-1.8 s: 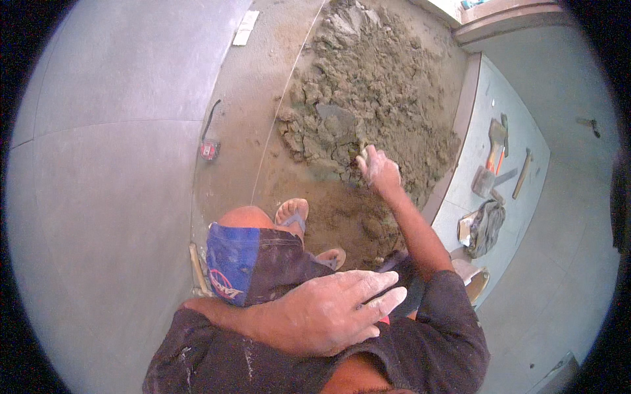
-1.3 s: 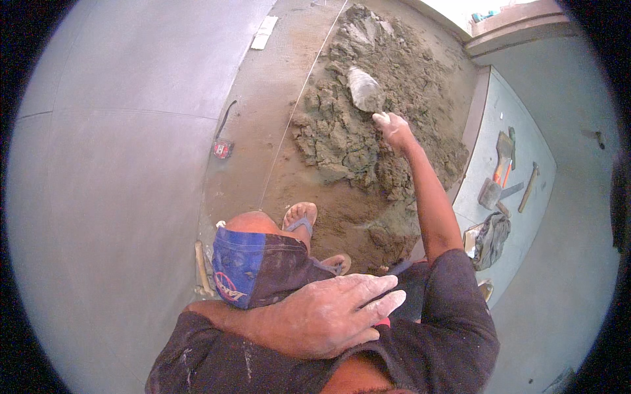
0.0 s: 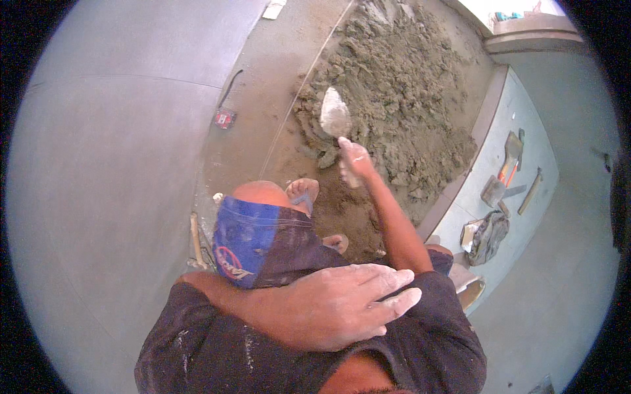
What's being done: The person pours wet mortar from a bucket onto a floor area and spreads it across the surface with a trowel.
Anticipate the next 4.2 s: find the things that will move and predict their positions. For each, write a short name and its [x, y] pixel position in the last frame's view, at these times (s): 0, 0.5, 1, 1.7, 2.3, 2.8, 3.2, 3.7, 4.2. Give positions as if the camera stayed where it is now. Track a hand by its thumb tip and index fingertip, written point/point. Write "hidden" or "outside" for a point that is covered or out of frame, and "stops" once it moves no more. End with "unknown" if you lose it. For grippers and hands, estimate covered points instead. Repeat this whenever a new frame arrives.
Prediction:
steel masonry trowel: [337, 121] [345, 156] [350, 136] [337, 128] [353, 86] [349, 77] [336, 101] [422, 103] [446, 103]
left hand: [382, 331]/[418, 295] [378, 331]/[411, 296] [378, 341]/[416, 307] [376, 336]/[415, 301] [372, 338]/[414, 305] [368, 332]/[406, 290] [370, 338]/[415, 305] [378, 334]/[421, 296] [372, 333]/[407, 292]
right hand: [342, 142]/[342, 152] [365, 182]/[375, 177] [370, 157]/[382, 153] [352, 151]/[364, 148] [357, 108]/[371, 108] [349, 90]/[348, 107] [342, 119]/[351, 123] [422, 129]/[432, 133] [437, 118]/[445, 127]

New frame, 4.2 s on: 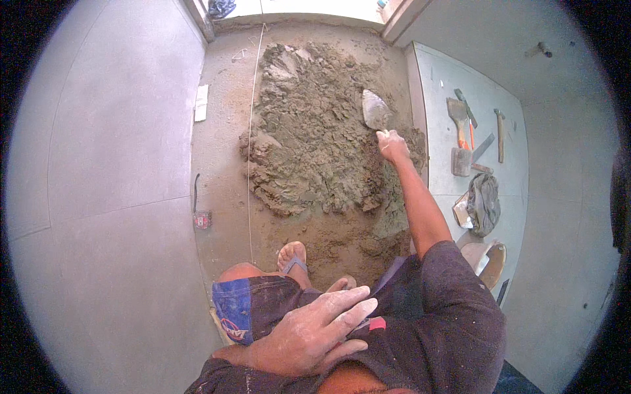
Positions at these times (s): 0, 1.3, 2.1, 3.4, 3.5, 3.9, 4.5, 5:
steel masonry trowel: [378, 115] [411, 140] [411, 149] [417, 150] [416, 150] [417, 167] [415, 170] [390, 184]
right hand: [376, 134]/[388, 136] [409, 148]/[405, 159] [409, 157]/[406, 169] [418, 161]/[410, 172] [418, 160]/[410, 171] [420, 180]/[413, 192] [417, 183]/[411, 195] [393, 203]/[395, 207]

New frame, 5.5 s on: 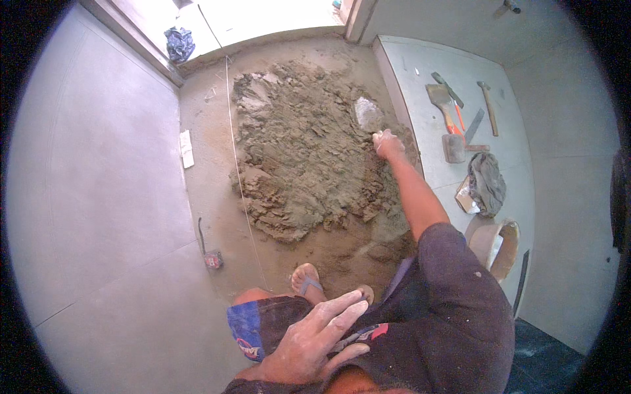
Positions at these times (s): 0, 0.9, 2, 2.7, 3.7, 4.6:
steel masonry trowel: [370, 118] [354, 101] [370, 159] [384, 184] [398, 173] [444, 152]
left hand: [365, 350]/[367, 304] [348, 348]/[342, 303] [335, 274]/[325, 232] [284, 214]/[253, 183] [289, 214]/[252, 174] [183, 43]/[173, 38]
right hand: [376, 134]/[387, 136] [353, 112]/[357, 123] [373, 175]/[377, 181] [387, 216]/[394, 208] [387, 199]/[394, 199] [439, 189]/[442, 189]

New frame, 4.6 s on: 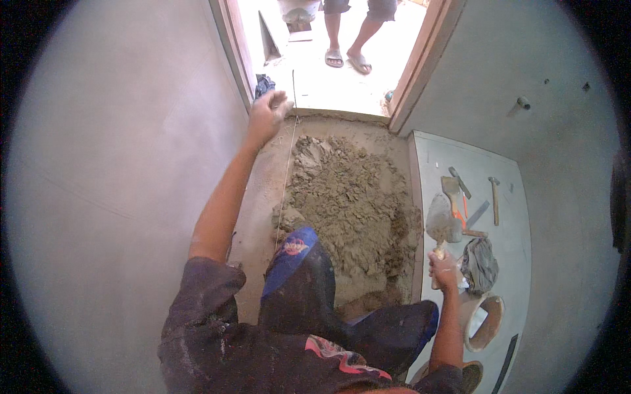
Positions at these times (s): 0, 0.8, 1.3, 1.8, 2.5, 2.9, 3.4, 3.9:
steel masonry trowel: [440, 226] [446, 227] [429, 228] [404, 243] [346, 262] [344, 280] [340, 306] [355, 303]
mortar bucket with wire handle: [299, 9] [355, 36] [356, 165] [337, 278] [319, 272] [313, 286] [318, 293] [321, 290]
left hand: [292, 103]/[284, 94] outside [347, 62]/[353, 72] [337, 257]/[329, 267] [331, 268]/[328, 270] [279, 263]/[273, 265] [299, 271]/[291, 281] [290, 268]/[287, 278]
right hand: [431, 254]/[434, 255] [435, 253]/[436, 252] [420, 255]/[420, 254] [408, 276]/[413, 268] [363, 267]/[357, 257] [364, 287]/[358, 278] [350, 314]/[348, 307] [366, 310]/[360, 302]

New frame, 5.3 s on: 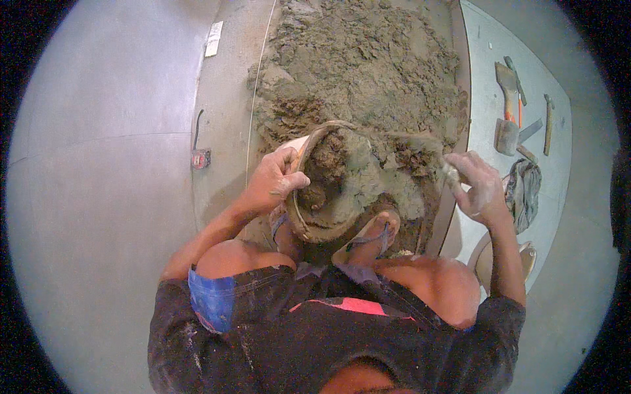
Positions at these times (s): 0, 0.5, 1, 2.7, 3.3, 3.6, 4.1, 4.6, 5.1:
steel masonry trowel: [424, 150] [359, 160] [347, 184] [416, 37] [432, 26] [442, 29] [447, 51] [456, 89] [408, 117]
mortar bucket with wire handle: [333, 182] [320, 173] [320, 171] [295, 179] [291, 180] [288, 181] [289, 180] [296, 175] [301, 174]
left hand: [303, 179]/[304, 171] [295, 166]/[286, 163] [298, 159]/[289, 157] [244, 165]/[242, 169] [240, 168]/[234, 172] [235, 167]/[231, 170] [238, 164]/[235, 169] [241, 160]/[240, 165] [256, 159]/[252, 166]
right hand: [457, 179]/[452, 154] [400, 198]/[389, 174] [370, 202]/[367, 190] [437, 66]/[443, 59] [432, 38]/[437, 44] [437, 40]/[439, 50] [449, 61]/[450, 73] [447, 103]/[447, 111] [427, 168]/[433, 153]

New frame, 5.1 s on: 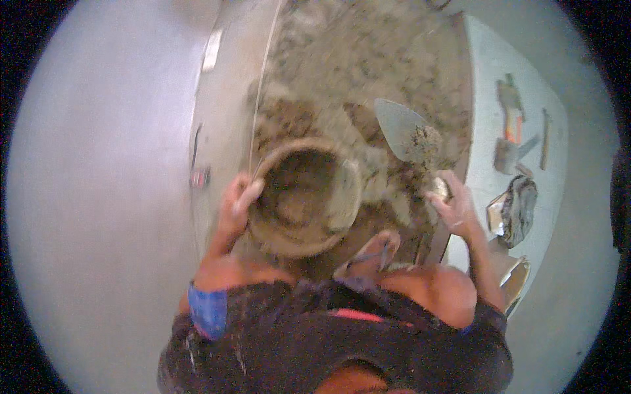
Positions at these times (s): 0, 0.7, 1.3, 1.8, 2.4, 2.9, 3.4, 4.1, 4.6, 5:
steel masonry trowel: [412, 141] [329, 226] [299, 203] [305, 182] [335, 165] [353, 190] [335, 213] [331, 203] [331, 198] [345, 197]
mortar bucket with wire handle: [304, 199] [308, 199] [280, 203] [293, 201] [308, 200] [312, 201] stops
left hand: [259, 185]/[255, 191] [275, 176]/[269, 187] [191, 155]/[188, 151] [243, 180]/[246, 191] [266, 173]/[266, 184] stops
right hand: [429, 193]/[435, 177] [347, 244]/[346, 233] [354, 224]/[337, 206] [363, 204]/[343, 188] [376, 197]/[361, 178] [372, 212]/[368, 198] [362, 233]/[355, 221] [361, 219]/[359, 209] [371, 222]/[360, 203] [374, 214]/[374, 201]

